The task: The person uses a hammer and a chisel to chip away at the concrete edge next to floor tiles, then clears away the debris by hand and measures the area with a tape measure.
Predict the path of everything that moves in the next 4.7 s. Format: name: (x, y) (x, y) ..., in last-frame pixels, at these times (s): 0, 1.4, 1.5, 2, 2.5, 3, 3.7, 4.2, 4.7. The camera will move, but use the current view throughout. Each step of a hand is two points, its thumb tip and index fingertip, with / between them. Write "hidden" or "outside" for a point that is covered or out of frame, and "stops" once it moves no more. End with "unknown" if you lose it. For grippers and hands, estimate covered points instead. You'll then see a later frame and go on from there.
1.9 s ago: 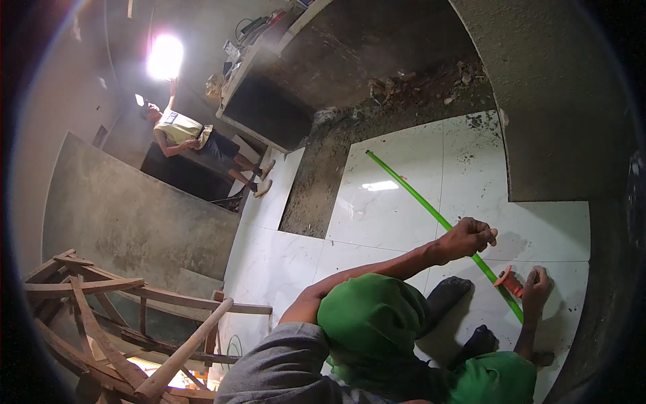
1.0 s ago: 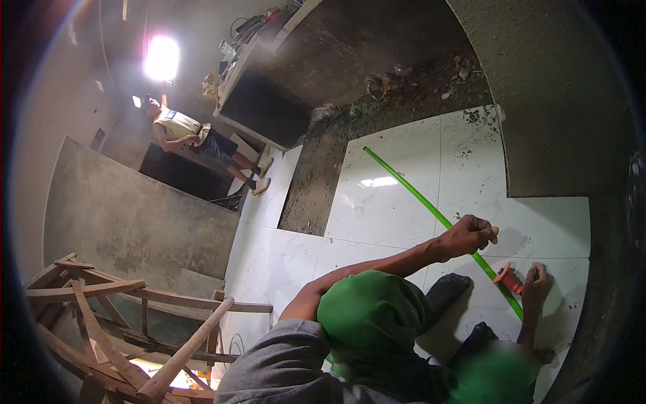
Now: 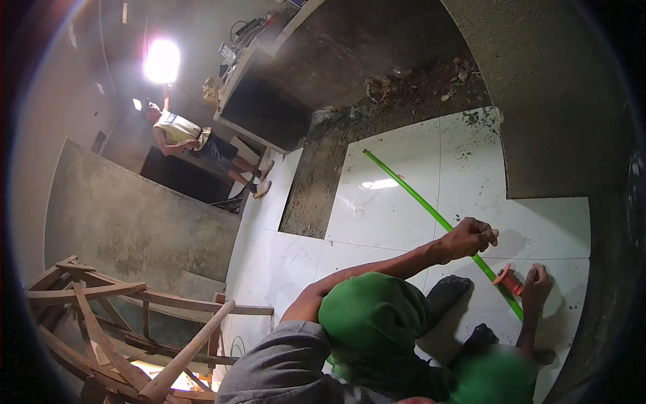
left hand: (498, 229)/(491, 248) (491, 259)/(491, 266) (494, 258)/(489, 266) (515, 260)/(507, 267) (496, 247)/(489, 257) (489, 241)/(481, 251) (493, 244)/(482, 246) (495, 236)/(487, 241) (494, 232)/(487, 236)
right hand: (536, 268)/(536, 269) (577, 321)/(590, 308) (574, 328)/(588, 316) (561, 357)/(576, 361) (579, 230)/(590, 217) (598, 238)/(603, 230) (583, 291)/(587, 284) unknown

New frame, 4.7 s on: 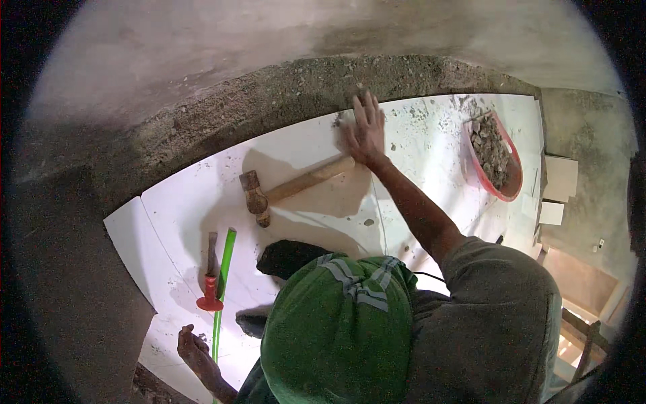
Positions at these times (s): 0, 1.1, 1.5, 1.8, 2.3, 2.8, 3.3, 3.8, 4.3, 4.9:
left hand: (185, 330)/(193, 329) (188, 325)/(195, 324) (186, 327)/(195, 326) (187, 328)/(197, 327) (187, 323)/(195, 323) (196, 328)/(193, 318) (191, 328)/(195, 323) (202, 325)/(193, 331) (197, 323)/(185, 326) (191, 343)/(188, 337)
right hand: (346, 123)/(355, 99) (341, 99)/(343, 82) (321, 94)/(319, 78) (307, 89)/(326, 64) (268, 106)/(276, 71) (274, 74)/(269, 65) (165, 275)/(167, 262) (167, 383)/(156, 388) (219, 237)/(199, 233) (297, 101)/(293, 75)

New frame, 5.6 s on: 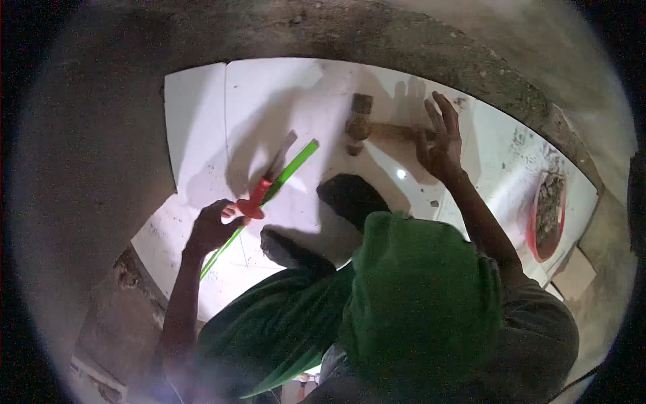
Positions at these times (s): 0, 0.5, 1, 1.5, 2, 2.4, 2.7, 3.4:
green measuring tape strip: (240, 228) (265, 224) (255, 225) (245, 232) (257, 327) (281, 331) (279, 318) (287, 352)
left hand: (246, 222)/(232, 207) (254, 238)/(246, 228) (214, 267)/(221, 274) (213, 282)/(214, 276) (225, 372)/(228, 372) (252, 387)/(252, 386) (253, 370)/(253, 366) (249, 367)/(252, 366)
right hand: (420, 128)/(425, 102) (336, 162)/(322, 149) (336, 154)/(329, 149) (331, 156)/(324, 149) (251, 142)/(251, 137) (242, 153)/(243, 150) (236, 157)/(237, 154) (260, 174)/(263, 171)

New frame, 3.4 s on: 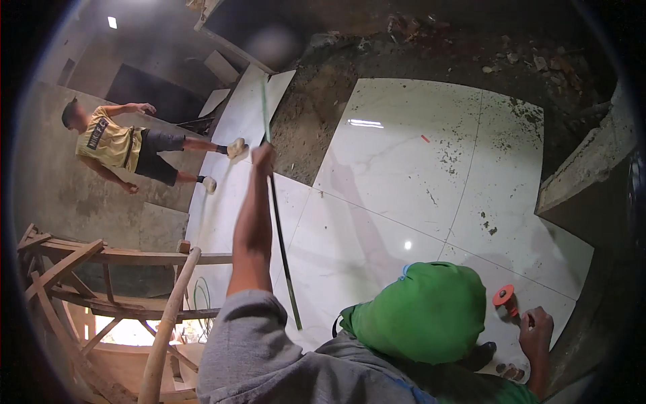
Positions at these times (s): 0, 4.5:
green measuring tape strip: (274, 192) (425, 216)
left hand: (274, 144)/(274, 150) (430, 218)/(426, 214)

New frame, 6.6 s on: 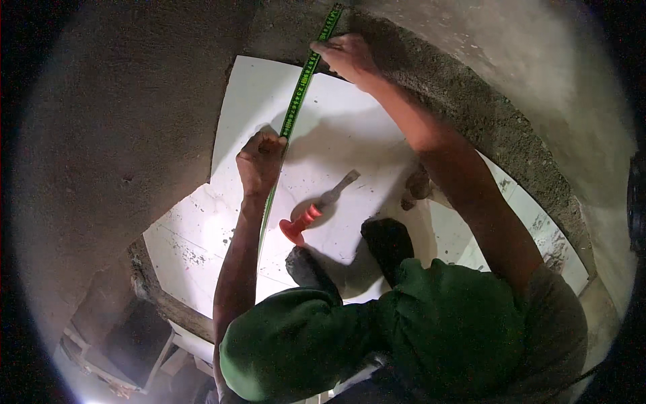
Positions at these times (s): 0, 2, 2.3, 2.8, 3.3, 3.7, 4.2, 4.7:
green measuring tape strip: (281, 151) (306, 147) stops
left hand: (273, 137)/(272, 142) (300, 158)/(294, 162) (301, 155)/(293, 157) (301, 152)/(295, 157) (298, 152)/(296, 156) (299, 151)/(294, 156) (303, 147)/(297, 150) (302, 147)/(296, 150)
right hand: (315, 48)/(327, 60) (333, 63)/(338, 74) (331, 61)/(333, 71) (332, 57)/(334, 68) (332, 59)/(336, 70) (331, 61)/(335, 69) (335, 54)/(338, 64) (333, 56)/(337, 64)

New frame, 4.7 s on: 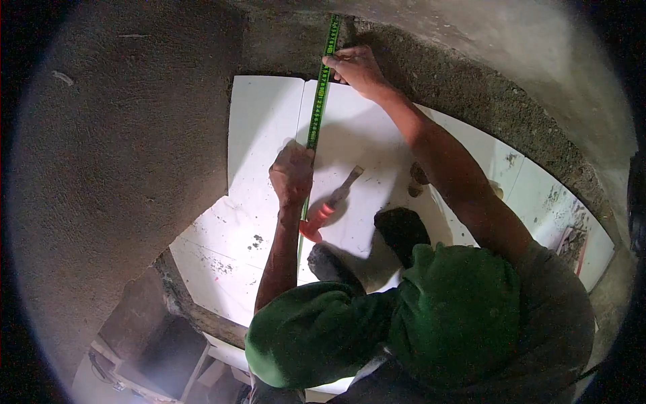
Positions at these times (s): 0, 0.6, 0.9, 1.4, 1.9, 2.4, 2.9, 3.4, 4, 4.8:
green measuring tape strip: (311, 150) (311, 149) (305, 152) (250, 142) (240, 159) (240, 160) (243, 156) (307, 188) (322, 207) (291, 264)
left hand: (309, 151)/(303, 155) (308, 151)/(303, 158) (300, 156)/(295, 160) (250, 140)/(248, 146) (241, 140)/(237, 145) (239, 142)/(236, 139) (241, 144)/(238, 148) (296, 186)/(297, 188) (331, 217)/(325, 209) (328, 226)/(313, 221)
right hand: (323, 62)/(328, 68) (324, 61)/(327, 69) (326, 57)/(328, 67) (328, 57)/(330, 66) (329, 56)/(334, 67) (330, 57)/(333, 67) (329, 56)/(332, 66) (347, 78)/(356, 83) (428, 108)/(434, 91) (400, 122)/(398, 106)

